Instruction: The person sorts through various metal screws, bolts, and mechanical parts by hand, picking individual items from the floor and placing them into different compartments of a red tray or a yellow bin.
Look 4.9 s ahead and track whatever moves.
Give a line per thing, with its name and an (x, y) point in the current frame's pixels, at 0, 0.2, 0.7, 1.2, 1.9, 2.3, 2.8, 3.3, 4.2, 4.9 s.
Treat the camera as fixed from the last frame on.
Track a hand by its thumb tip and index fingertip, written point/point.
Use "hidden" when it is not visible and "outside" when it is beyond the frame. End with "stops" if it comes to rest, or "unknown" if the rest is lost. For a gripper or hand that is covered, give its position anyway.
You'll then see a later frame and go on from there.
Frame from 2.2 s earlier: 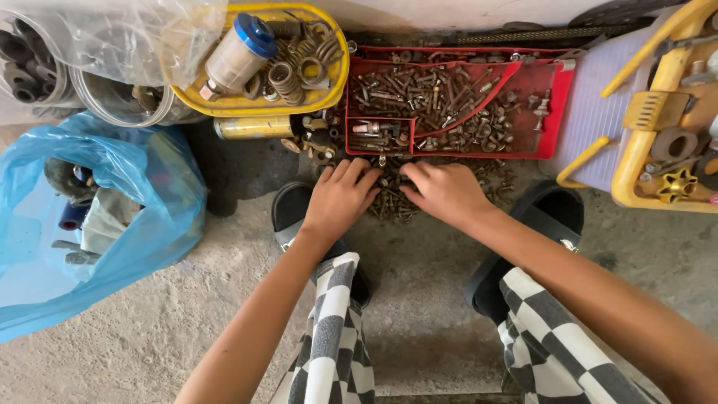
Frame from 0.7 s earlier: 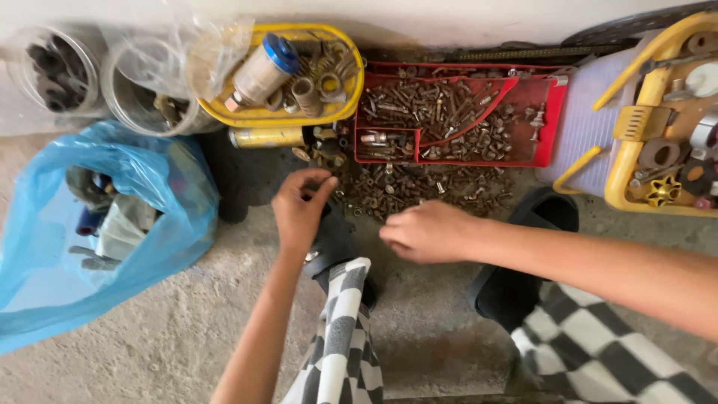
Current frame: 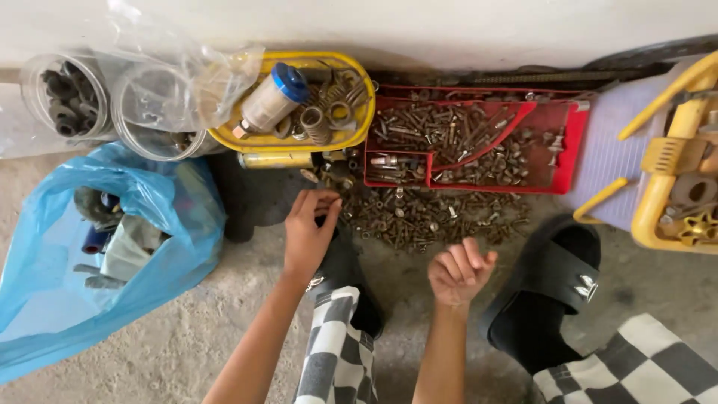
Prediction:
dark round bushing: hidden hidden hidden hidden (385, 214) (351, 223) (353, 219) hidden hidden hidden
small silver bolt: hidden hidden hidden hidden hidden hidden hidden (422, 207) (487, 223) (484, 194)
left hand: (340, 200)/(336, 194) (344, 203)/(339, 195) (340, 204)/(333, 194) (385, 221)/(385, 205) (393, 209)/(385, 205) (364, 220)/(358, 210) (361, 215)/(356, 197) (355, 207)/(351, 184) (356, 199)/(352, 192) (356, 206)/(350, 195)
right hand: (495, 254)/(479, 264) (516, 256)/(501, 266) (422, 203)/(415, 217) (402, 197)/(421, 208) (439, 229)/(437, 223) (412, 215)/(399, 204) (405, 209)/(396, 199) (417, 216)/(416, 204) (472, 244)/(460, 219) (491, 191)/(485, 189)

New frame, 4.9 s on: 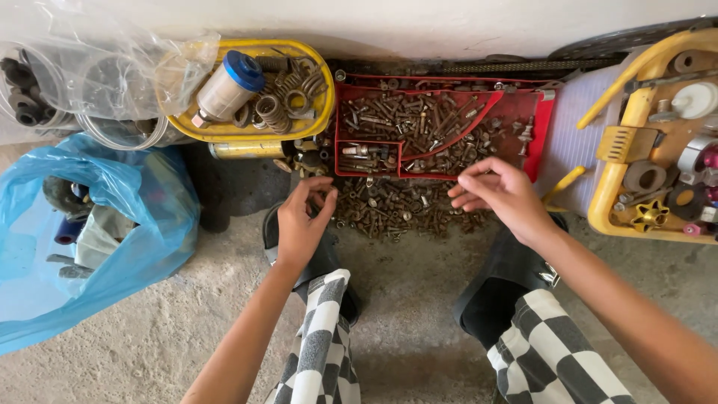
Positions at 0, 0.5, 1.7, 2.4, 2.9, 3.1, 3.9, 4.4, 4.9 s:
left hand: (334, 194)/(328, 183) (345, 200)/(334, 196) (348, 201)/(341, 195) (348, 201)/(338, 200) (345, 203)/(343, 190) (345, 204)/(345, 191) (373, 216)/(375, 199) (371, 211)/(371, 199) (352, 202)/(352, 198)
right hand: (469, 179)/(463, 178) (477, 157)/(469, 149) (436, 135)/(444, 105) (390, 153)/(371, 133) (448, 173)/(437, 145) (440, 159)/(432, 135) (411, 213)/(411, 201) (411, 209)/(406, 203) (426, 207)/(422, 206)

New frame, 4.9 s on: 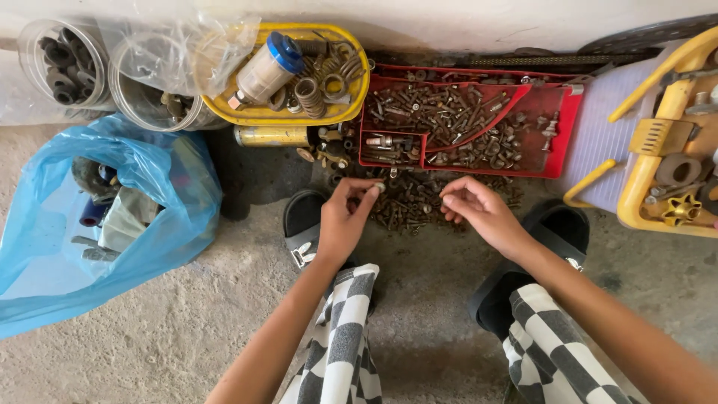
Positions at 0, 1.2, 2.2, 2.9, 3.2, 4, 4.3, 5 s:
short rusty bolt: hidden (424, 190) (440, 208) hidden hidden hidden hidden hidden
left hand: (375, 192)/(374, 188) (376, 211)/(375, 185) (402, 201)/(401, 191) (417, 205)/(415, 188) (423, 203)/(421, 184) (426, 209)/(432, 188) (417, 201)/(421, 184) (390, 208)/(395, 194)
right hand: (449, 200)/(444, 199) (423, 199)/(429, 186) (459, 203)/(450, 200) (472, 199)/(484, 167) (492, 178)/(515, 151) (437, 215)/(436, 188) (446, 198)/(448, 179) (488, 169)/(505, 144)

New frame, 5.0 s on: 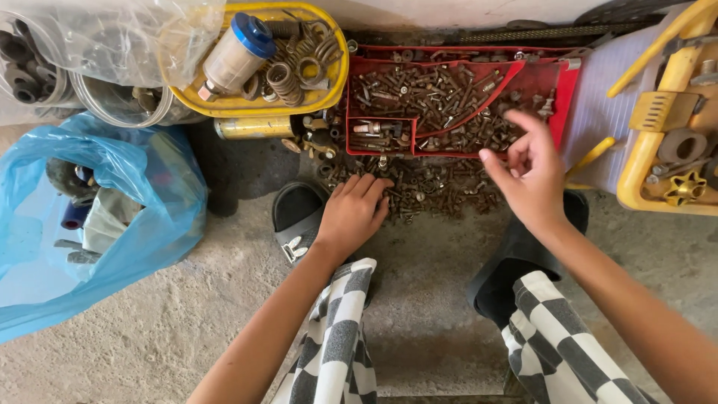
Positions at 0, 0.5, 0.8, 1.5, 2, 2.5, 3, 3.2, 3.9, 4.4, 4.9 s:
small dark screw: hidden hidden hidden (377, 183) (385, 157) (499, 173) (560, 164) (547, 175) (546, 127) hidden hidden
left hand: (383, 200)/(388, 185) (399, 193)/(397, 186) (403, 198)/(400, 191) (368, 186)/(370, 183) (384, 160)/(381, 151) (432, 147)/(429, 137) (466, 157)/(470, 142) (464, 151)/(467, 135) (448, 156)/(453, 139) (437, 150)/(448, 131) (409, 173)/(418, 155)
right hand: (483, 156)/(501, 128) (423, 194)/(421, 185) (423, 193)/(423, 187) (414, 217)/(412, 204) (381, 168)/(385, 166) (511, 185)/(507, 183) (571, 175)/(567, 168) (564, 182)/(559, 166) (549, 135)/(559, 126) (532, 104)/(547, 86) (439, 87)/(444, 88)

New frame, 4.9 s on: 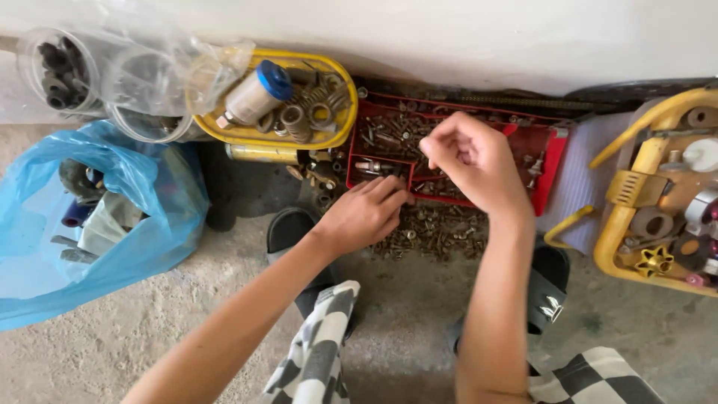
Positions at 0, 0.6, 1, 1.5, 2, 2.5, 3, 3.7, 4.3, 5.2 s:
silver threaded fitting: hidden hidden hidden hidden (449, 233) (485, 211) (467, 230) (444, 255) (394, 214) hidden
left hand: (396, 213)/(406, 199) (381, 239)/(389, 225) (377, 230)/(382, 216) (374, 239)/(384, 215) (404, 229)/(408, 203) (383, 222)/(396, 198) (389, 229)/(405, 207) (431, 272)/(441, 249) (388, 207)/(405, 224) (376, 232)/(376, 223)
right hand: (426, 145)/(431, 146) (425, 248)/(435, 237) (445, 228)/(443, 214) (437, 225)/(436, 211) (462, 230)/(449, 224) (487, 222)/(488, 205) (476, 232)/(466, 228) (443, 269)/(446, 248) (439, 236)/(436, 229) (456, 214)/(448, 220)

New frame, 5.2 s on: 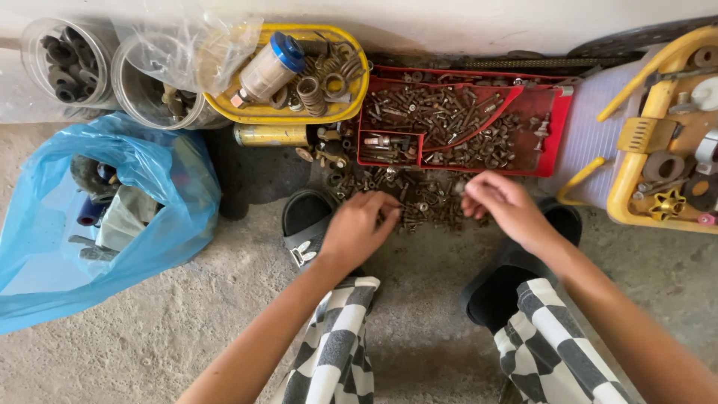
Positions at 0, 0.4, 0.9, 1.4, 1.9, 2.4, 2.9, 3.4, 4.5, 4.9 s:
shiny silver nut: (390, 172) (387, 171) (382, 171) (377, 171) (423, 206) (483, 178) hidden hidden hidden hidden
small metal nut: hidden hidden hidden hidden hidden hidden hidden hidden (438, 209) (434, 186)
left hand: (395, 214)/(392, 205) (336, 189)/(344, 167) (334, 183)/(338, 173) (362, 188)/(353, 174) (362, 179)/(355, 168) (360, 179)/(349, 173) (359, 199)/(347, 195) (297, 158)/(331, 190) (385, 189)/(391, 163) (387, 184)/(390, 160)
right hand: (472, 189)/(463, 196) (523, 151)/(507, 167) (426, 213)/(421, 198) (387, 181)/(394, 178) (428, 214)/(430, 205) (486, 188)/(490, 180) (449, 192)/(459, 187) (380, 177)/(366, 169) (440, 218)/(438, 207) (429, 196)/(431, 178)

